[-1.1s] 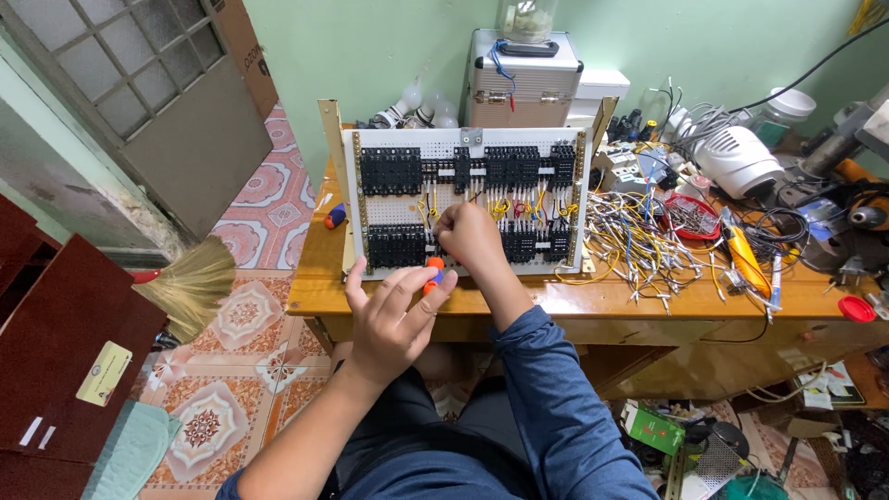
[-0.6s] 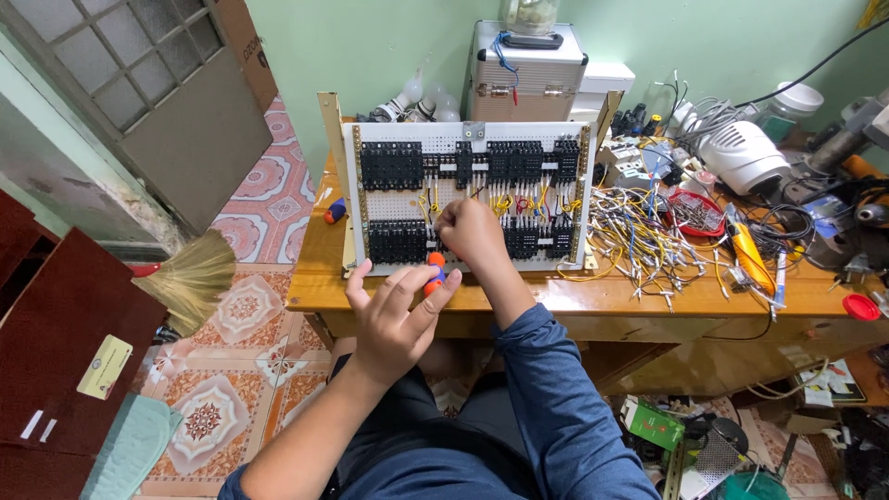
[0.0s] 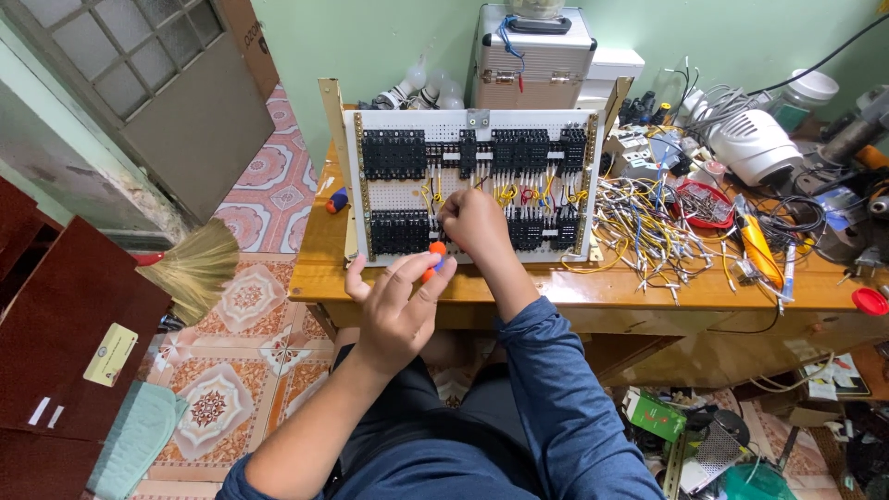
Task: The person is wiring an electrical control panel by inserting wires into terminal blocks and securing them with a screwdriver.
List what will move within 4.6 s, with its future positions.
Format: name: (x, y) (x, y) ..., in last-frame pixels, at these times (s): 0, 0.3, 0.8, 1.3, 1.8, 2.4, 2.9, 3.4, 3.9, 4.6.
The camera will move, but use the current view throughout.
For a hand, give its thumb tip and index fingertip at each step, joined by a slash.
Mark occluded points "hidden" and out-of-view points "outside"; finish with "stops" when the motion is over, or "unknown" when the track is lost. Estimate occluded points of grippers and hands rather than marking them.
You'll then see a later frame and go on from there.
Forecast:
orange and blue screwdriver: (436, 258) (435, 258) (440, 259) (439, 261) (448, 265) (413, 277) (409, 199) (441, 167) (449, 166) (451, 167)
left hand: (427, 279)/(462, 264) (444, 283)/(459, 260) (433, 278)/(462, 269) (435, 286)/(464, 277) (453, 290)/(476, 283) (421, 308)/(423, 308) (415, 219)/(401, 191) (446, 183)/(439, 153) (457, 184)/(463, 167) (464, 171)/(449, 121)
right hand: (445, 217)/(446, 221) (447, 218)/(445, 221) (445, 216)/(445, 220) (446, 217)/(444, 220) (440, 215)/(445, 206) (429, 205)/(436, 212) (455, 282)/(451, 271) (439, 386)/(428, 372) (446, 376)/(440, 369) (470, 361)/(464, 353)

